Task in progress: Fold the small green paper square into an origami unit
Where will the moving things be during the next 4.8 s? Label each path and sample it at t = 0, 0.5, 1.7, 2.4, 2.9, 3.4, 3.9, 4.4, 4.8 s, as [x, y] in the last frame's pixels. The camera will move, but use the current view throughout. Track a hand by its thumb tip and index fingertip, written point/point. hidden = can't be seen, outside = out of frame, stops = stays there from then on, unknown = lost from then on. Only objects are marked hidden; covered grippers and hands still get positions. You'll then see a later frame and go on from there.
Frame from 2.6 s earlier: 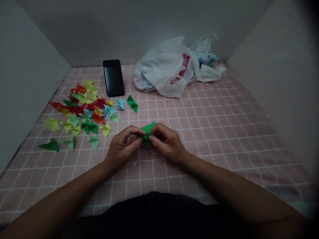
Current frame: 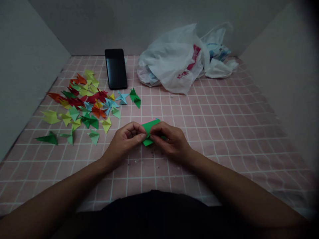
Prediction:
left hand: [147, 134]/[144, 134] [147, 134]/[146, 134] [145, 138]/[144, 137] [147, 136]/[144, 135] [149, 135]/[146, 133] [148, 134]/[146, 133] [147, 133]/[146, 132] [142, 128]/[145, 130] [144, 132]/[145, 133]

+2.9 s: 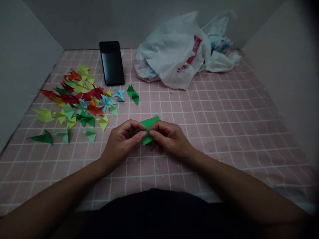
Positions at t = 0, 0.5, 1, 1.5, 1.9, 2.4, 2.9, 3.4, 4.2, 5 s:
left hand: [147, 133]/[145, 131] [146, 132]/[145, 131] [146, 131]/[144, 129] [139, 126]/[143, 127] [142, 130]/[143, 131] [141, 130]/[142, 133] [144, 132]/[142, 136] [144, 131]/[141, 134] [146, 132]/[144, 138] [145, 130]/[142, 130]
right hand: [147, 133]/[152, 139] [148, 134]/[152, 139] [148, 132]/[152, 139] [149, 133]/[152, 138] [150, 134]/[153, 139] [151, 134]/[153, 140] [149, 131]/[155, 139] [149, 132]/[153, 140] [148, 135]/[152, 142] [152, 128]/[154, 133]

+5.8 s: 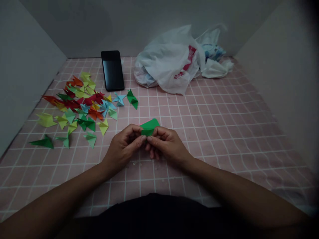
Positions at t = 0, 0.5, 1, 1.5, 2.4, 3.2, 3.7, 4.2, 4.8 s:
right hand: [145, 138]/[151, 141] [147, 139]/[150, 136] [148, 141]/[150, 135] [150, 141]/[151, 137] [150, 139]/[152, 138] [149, 140]/[151, 137] [153, 133]/[152, 133] [147, 135]/[152, 142] [146, 137]/[152, 146]

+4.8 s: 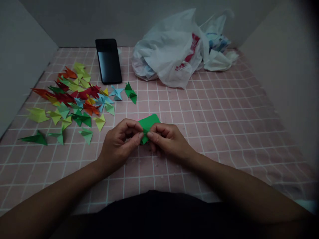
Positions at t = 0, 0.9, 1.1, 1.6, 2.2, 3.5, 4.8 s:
left hand: [142, 134]/[140, 132] [142, 130]/[142, 127] [145, 134]/[139, 142] [147, 135]/[142, 141] [146, 131]/[141, 136] [144, 133]/[143, 136] [143, 128]/[143, 136]
right hand: [145, 133]/[152, 142] [147, 132]/[153, 140] [147, 129]/[153, 138] [146, 133]/[154, 139] [146, 131]/[152, 139] [150, 135]/[150, 137] [149, 135]/[145, 141]

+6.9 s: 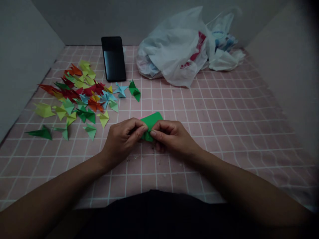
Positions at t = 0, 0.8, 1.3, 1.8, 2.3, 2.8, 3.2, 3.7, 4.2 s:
left hand: [145, 127]/[145, 132] [151, 132]/[145, 137] [151, 133]/[147, 138] [151, 131]/[146, 137] [145, 128]/[142, 137] [146, 127]/[142, 130] [152, 132]/[148, 128] [149, 132]/[147, 128] [145, 132]/[147, 136]
right hand: [147, 132]/[154, 139] [149, 131]/[156, 136] [152, 126]/[155, 137] [148, 135]/[155, 141] [144, 136]/[152, 141] [150, 133]/[159, 138] [151, 137]/[152, 141] [150, 132]/[152, 129] [155, 131]/[157, 130]

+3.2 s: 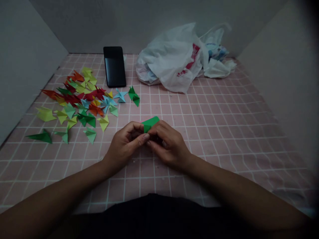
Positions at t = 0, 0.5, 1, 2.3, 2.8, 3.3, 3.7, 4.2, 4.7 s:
small green origami paper: [150, 125] [149, 126] [149, 130] [151, 127] [150, 127] [149, 128] [149, 130] stops
left hand: [150, 135]/[147, 132] [148, 135]/[145, 132] [144, 136]/[146, 140] [154, 148]/[148, 130] [145, 138]/[142, 128] [147, 138]/[144, 130] [148, 136]/[145, 133] [148, 137]/[146, 133] [146, 138]/[145, 137]
right hand: [149, 141]/[150, 144] [148, 135]/[151, 133] [153, 135]/[155, 134] [150, 138]/[153, 141] [148, 140]/[150, 142] [148, 137]/[152, 136] [149, 137]/[152, 131] [150, 135]/[153, 133] [152, 137]/[154, 134]

